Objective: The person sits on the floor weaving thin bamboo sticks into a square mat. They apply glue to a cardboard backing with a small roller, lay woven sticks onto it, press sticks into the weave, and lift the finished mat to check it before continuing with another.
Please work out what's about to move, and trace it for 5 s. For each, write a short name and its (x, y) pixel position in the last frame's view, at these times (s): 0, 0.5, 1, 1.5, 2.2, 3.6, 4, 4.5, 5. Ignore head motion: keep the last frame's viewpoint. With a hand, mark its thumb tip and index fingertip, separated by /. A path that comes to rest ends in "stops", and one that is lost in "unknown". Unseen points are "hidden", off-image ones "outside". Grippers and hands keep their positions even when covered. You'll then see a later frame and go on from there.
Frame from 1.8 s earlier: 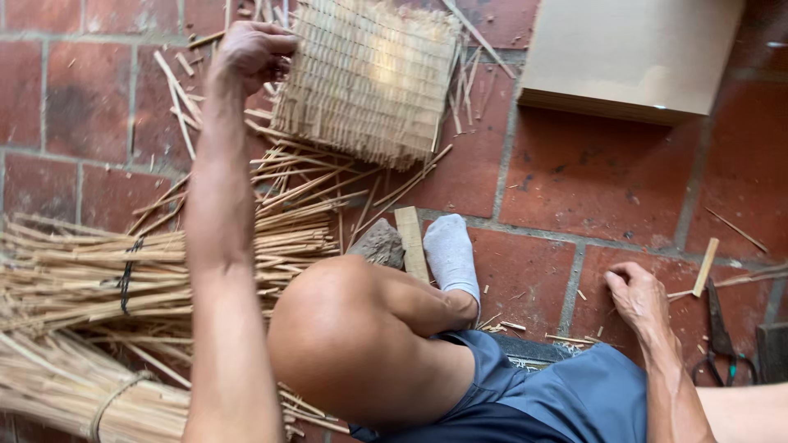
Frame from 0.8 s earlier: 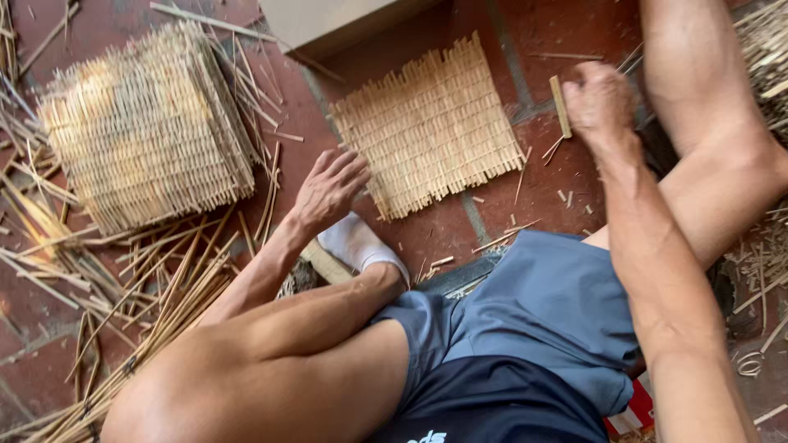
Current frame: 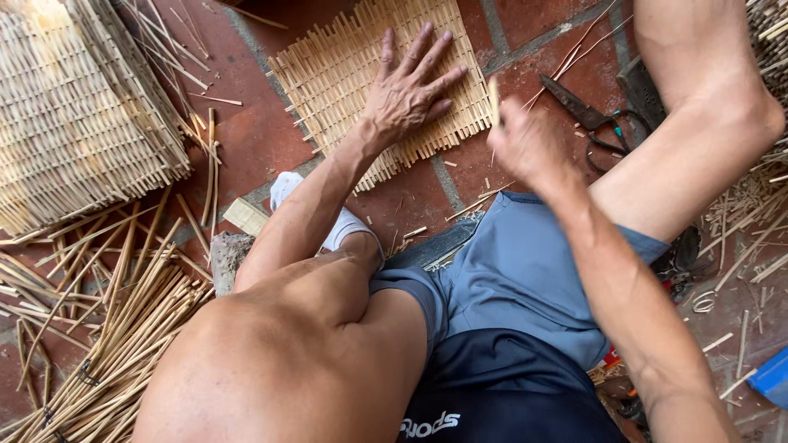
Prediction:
short flat bamboo strip: (495, 103) (483, 150) (484, 150) (451, 162) (431, 172) (397, 185) (383, 187) (484, 135) (482, 129)
left hand: (456, 104)/(468, 62) (458, 106)/(470, 66) (455, 101)/(468, 63) (429, 86)/(425, 41) (406, 98)/(405, 51) (401, 121)/(395, 65) (402, 121)/(396, 66) (448, 101)/(446, 45) (455, 98)/(462, 52)
right hand: (501, 120)/(509, 121) (488, 157)/(496, 162) (490, 158)/(500, 161) (460, 173)/(469, 177) (445, 182)/(451, 184) (414, 192)/(420, 192) (400, 195)/(406, 191) (490, 147)/(501, 147) (486, 139)/(495, 144)

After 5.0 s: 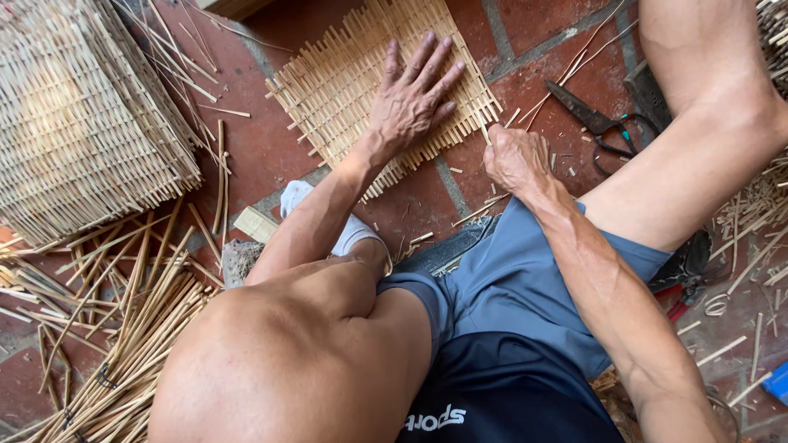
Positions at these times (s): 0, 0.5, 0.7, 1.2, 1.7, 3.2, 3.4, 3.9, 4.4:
square woven bamboo mat: (382, 91) (388, 90) (389, 102) (389, 105) (403, 111) (412, 103) (411, 99) (417, 99) (419, 99)
short flat bamboo strip: (486, 135) (500, 45) outside outside outside (528, 49) (517, 53) stops
thin bamboo stick: hidden hidden hidden hidden hidden hidden hidden (413, 54) (413, 37)
left hand: (460, 104)/(466, 58) (472, 144)/(470, 85) (476, 164)/(480, 104) (477, 165)/(484, 107) (484, 172)/(493, 110) (407, 123)/(381, 77) (404, 118)/(379, 80) (424, 131)/(391, 81) (426, 129)/(402, 81)
right hand: (492, 143)/(501, 148) (520, 61)/(520, 59) outside outside/(485, 0) outside (534, 32)/(543, 23) (501, 31)/(495, 37) (410, 73)/(426, 78) (416, 44)/(416, 47)

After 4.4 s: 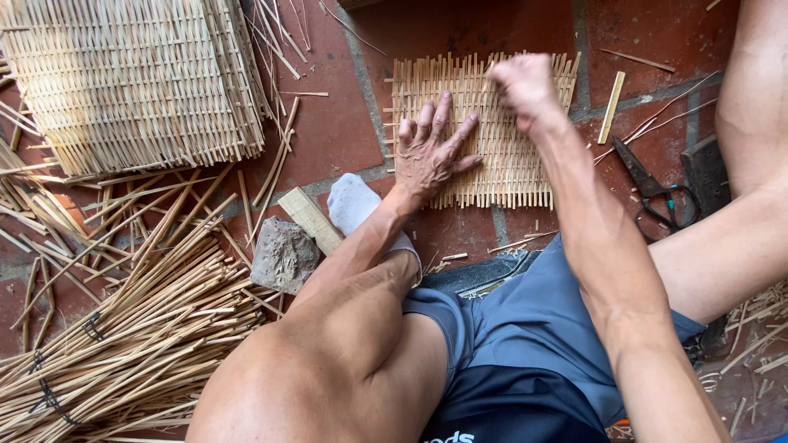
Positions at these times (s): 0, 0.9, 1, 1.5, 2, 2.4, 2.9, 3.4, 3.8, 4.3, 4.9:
thin bamboo stick: (490, 71) (486, 53) (478, 59) (477, 40) stops
left hand: (480, 160)/(473, 111) (478, 157)/(487, 128) (480, 159)/(487, 129) (474, 162)/(478, 130) (454, 136)/(460, 121) (464, 146)/(474, 124) (467, 145)/(476, 125) (467, 145)/(474, 124) (479, 163)/(472, 125) (484, 189)/(473, 122) (478, 184)/(470, 121)
right hand: (493, 79)/(493, 82) (477, 65)/(481, 72) (472, 78)/(476, 81) (595, 100)/(588, 95) (505, 197)/(501, 194) (475, 183)/(480, 198) (472, 195)/(472, 200) (471, 213)/(469, 213) (473, 204)/(474, 195) (472, 205)/(479, 182) (489, 247)/(491, 231)

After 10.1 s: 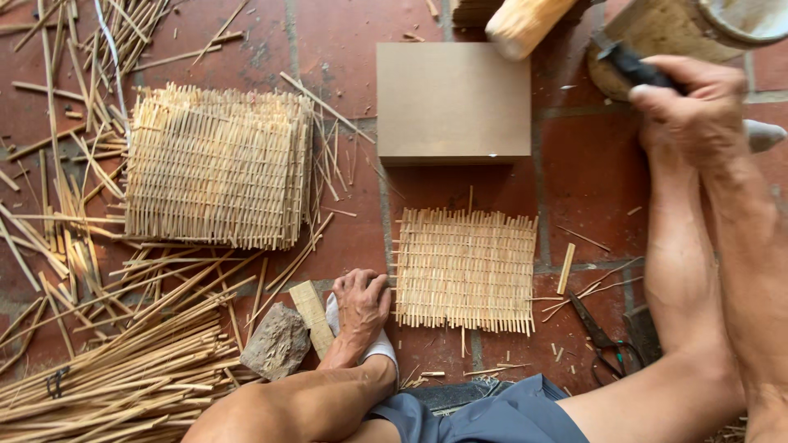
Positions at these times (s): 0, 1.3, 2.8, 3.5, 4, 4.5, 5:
small glue roller with black handle: (585, 43) (562, 79) (530, 121) (557, 173) (533, 107) (475, 76) (414, 65)
right hand: (638, 95)/(640, 74) (610, 83)/(616, 67) (577, 131)/(575, 109) (576, 212)/(585, 195) (531, 154)/(537, 163) (477, 133)/(477, 139) (419, 124)/(424, 130)

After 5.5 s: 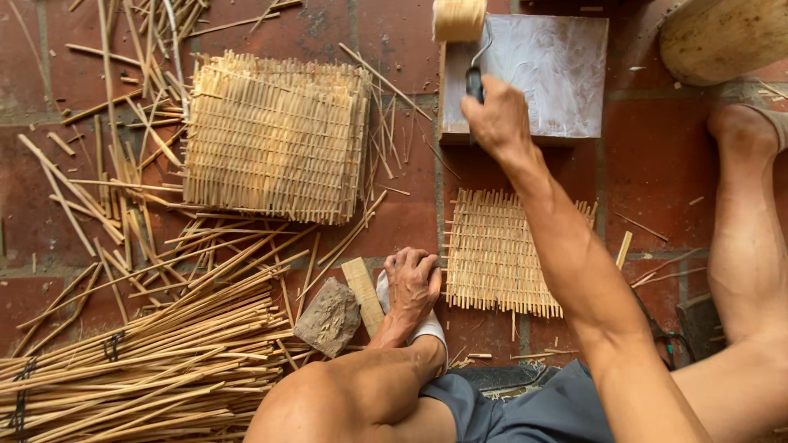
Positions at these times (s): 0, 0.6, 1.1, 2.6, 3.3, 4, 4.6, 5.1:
small glue roller with black handle: (473, 47) (494, 125) (636, 128) (473, 83) (547, 46) (648, 33) (487, 27) (671, 20)
right hand: (470, 100)/(476, 109) (546, 149)/(542, 134) (686, 143)/(684, 119) (534, 82)/(527, 61) (603, 58)/(606, 37) (688, 82)/(693, 68) (674, 78)/(675, 70) (731, 88)/(730, 84)

